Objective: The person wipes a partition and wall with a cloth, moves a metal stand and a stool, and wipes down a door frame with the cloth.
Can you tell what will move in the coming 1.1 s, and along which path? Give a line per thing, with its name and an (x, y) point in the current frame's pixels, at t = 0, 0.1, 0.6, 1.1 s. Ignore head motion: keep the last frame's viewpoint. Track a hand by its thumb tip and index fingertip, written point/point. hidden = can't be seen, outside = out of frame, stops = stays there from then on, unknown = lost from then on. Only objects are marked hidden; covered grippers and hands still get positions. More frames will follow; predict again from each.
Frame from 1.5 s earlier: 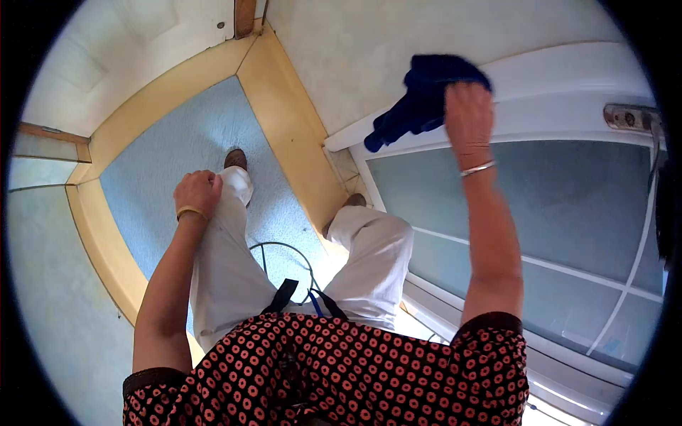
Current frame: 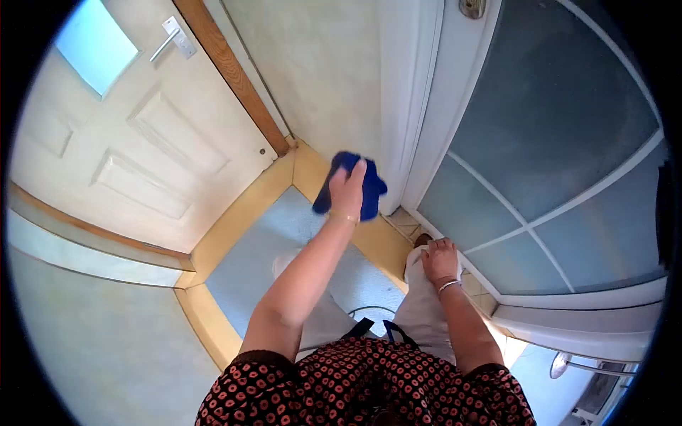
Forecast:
dark blue cloth: (354, 183) (361, 150) (378, 132) (371, 117)
left hand: (361, 158)/(363, 163) (367, 132)/(366, 136) (387, 126)/(386, 119) (391, 116)/(387, 109)
right hand: (423, 251)/(430, 244) (423, 249)/(431, 245) (439, 250)/(447, 251) (456, 263)/(460, 261)

